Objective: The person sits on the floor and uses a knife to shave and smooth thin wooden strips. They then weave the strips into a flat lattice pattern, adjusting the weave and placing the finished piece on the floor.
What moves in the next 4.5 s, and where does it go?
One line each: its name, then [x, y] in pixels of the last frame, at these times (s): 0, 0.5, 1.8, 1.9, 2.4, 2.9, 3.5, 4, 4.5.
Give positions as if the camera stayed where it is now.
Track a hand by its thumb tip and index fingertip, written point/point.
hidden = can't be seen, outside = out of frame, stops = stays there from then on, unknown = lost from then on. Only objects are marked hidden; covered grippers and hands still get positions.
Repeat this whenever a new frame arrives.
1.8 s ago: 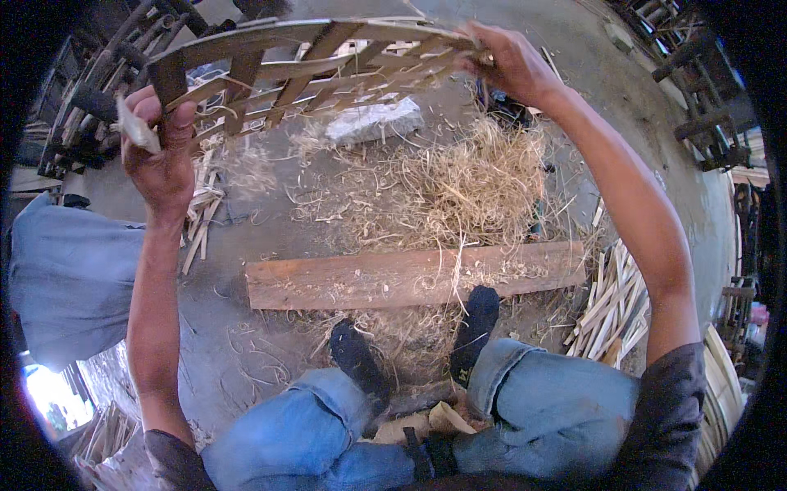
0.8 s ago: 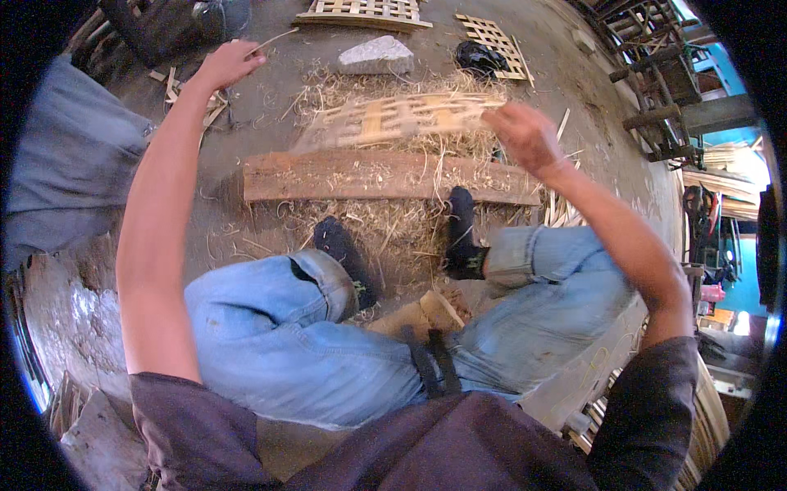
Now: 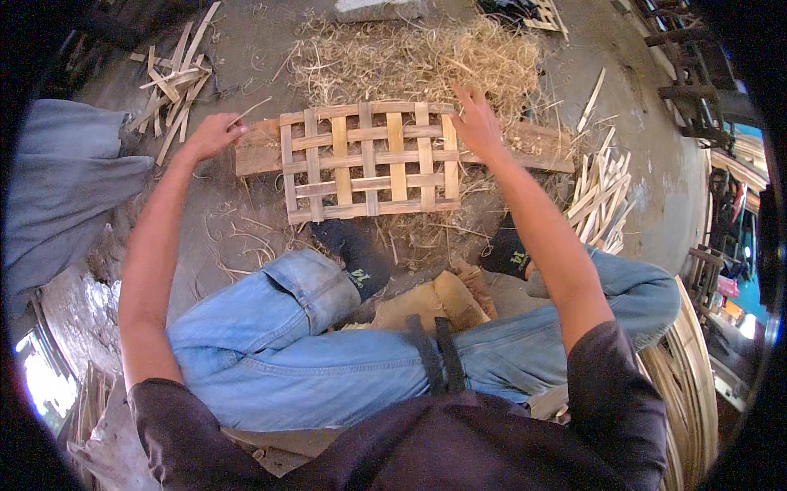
woven bamboo lattice panel: [370, 161] [370, 166] outside outside [452, 38] [450, 48] [360, 146] stops
long flat bamboo strip: [236, 120] [253, 179] hidden [85, 91] [162, 85] [150, 85] hidden hidden hidden
left hand: [244, 129]/[238, 131] [283, 177]/[280, 183] unknown
right hand: [455, 111]/[455, 95] [461, 164]/[468, 163] [514, 122]/[506, 132] [536, 80]/[492, 101] [600, 50]/[591, 33] [573, 10]/outside [510, 185]/[514, 175] [491, 271]/[494, 268] [447, 307]/[449, 307]

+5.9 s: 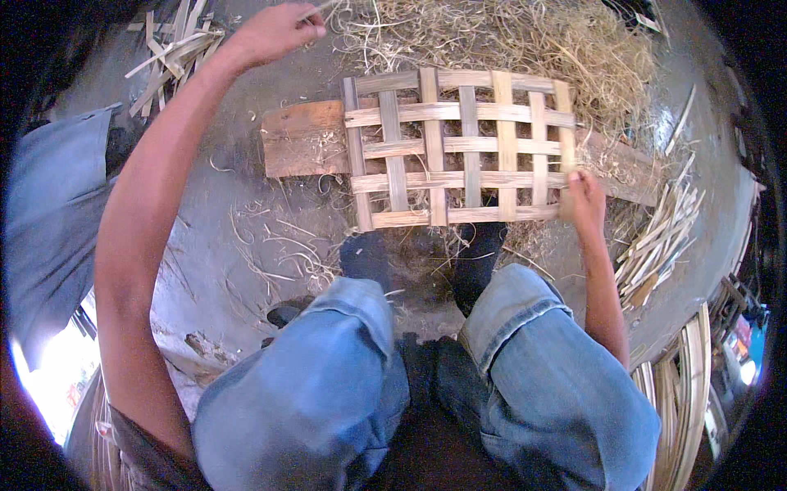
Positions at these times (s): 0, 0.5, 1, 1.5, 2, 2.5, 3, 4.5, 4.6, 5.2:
woven bamboo lattice panel: [461, 146] [465, 161] [474, 152] [491, 141] [519, 66] [429, 132] [434, 127] [422, 130] stops
long flat bamboo strip: [307, 15] [327, 38] [346, 62] [262, 79] [188, 80] [244, 145] [250, 136] [171, 141] [173, 141] [186, 166]
pale curved bamboo strip: [680, 119] [680, 119] [680, 119] [680, 119] [680, 119] [680, 119] [680, 119] [674, 119] [675, 118] [660, 173]
left hand: [317, 39]/[308, 32] outside [376, 82]/[364, 62] [328, 98]/[317, 91] [233, 19]/[242, 26] [290, 118]/[286, 114] [308, 85]/[297, 82] [184, 155]/[182, 157] [185, 157]/[182, 160] [225, 130]/[232, 126]
right hand: [567, 179]/[569, 173] [584, 203]/[583, 176] [382, 284]/[377, 259] [602, 148]/[612, 129] [709, 121]/[704, 106] [551, 112]/[560, 99] [366, 140]/[375, 133] [659, 144]/[661, 152] [664, 146]/[669, 152] [665, 205]/[656, 211]

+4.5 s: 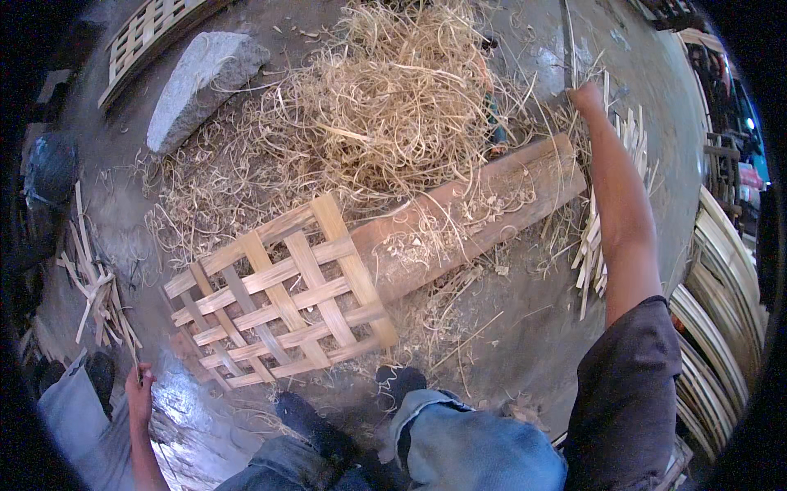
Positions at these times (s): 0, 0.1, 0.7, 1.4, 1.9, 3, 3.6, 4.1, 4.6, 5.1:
woven bamboo lattice panel: [280, 298] [280, 298] [280, 298] [280, 298] [280, 298] [280, 298] [280, 298] [272, 292] [271, 294] [278, 281]
long flat bamboo strip: [134, 356] [136, 355] [151, 379] [217, 361] [299, 316] [297, 317] [296, 307] [353, 289] [367, 303] [342, 310]
pale curved bamboo strip: [571, 47] [571, 44] [565, 178] [226, 451] [447, 156] [394, 183] [391, 235] stops
left hand: [147, 368]/[147, 366] [148, 369]/[149, 368] [152, 364]/[158, 350] [227, 394]/[219, 367] [176, 388]/[175, 375] [213, 377]/[211, 366] [217, 369]/[225, 358] [224, 364]/[231, 355] stops
right hand: [570, 88]/[577, 94] [577, 85]/[587, 87] [600, 187]/[591, 200] [273, 375]/[262, 332] [578, 135]/[572, 140] [528, 145]/[519, 137] [420, 252]/[399, 247] [460, 305]/[458, 301] [450, 311]/[448, 307] [426, 302]/[417, 296]

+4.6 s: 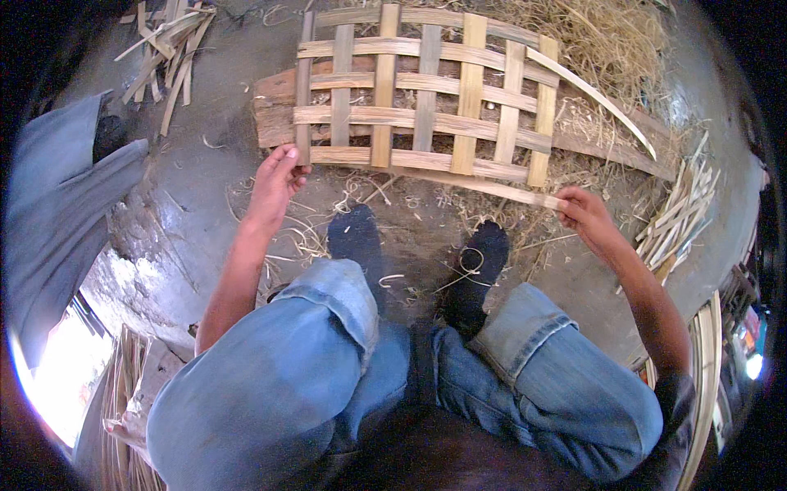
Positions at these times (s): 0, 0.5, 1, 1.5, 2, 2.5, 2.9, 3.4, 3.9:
woven bamboo lattice panel: [425, 88] [424, 89] [425, 88] [429, 76] [430, 76] [429, 76] [428, 72] [432, 71] [431, 62]
long flat bamboo strip: [449, 179] [428, 170] [429, 146] [425, 132] [416, 137] [414, 137] [405, 123] [412, 129] [413, 126]
left hand: [294, 152]/[301, 150] [291, 158]/[299, 154] [272, 150]/[277, 147] [276, 134]/[280, 135] [279, 129]/[276, 127] [285, 128]/[279, 127] [270, 123]/[267, 113] [278, 141]/[282, 122] [282, 135]/[282, 110]
right hand: [560, 203]/[556, 201] [553, 180]/[543, 173] [553, 161]/[541, 152] [549, 153]/[548, 138] [536, 178]/[530, 166] [554, 159]/[545, 155] [554, 150]/[550, 145] [561, 141]/[557, 135] [559, 136]/[557, 129]

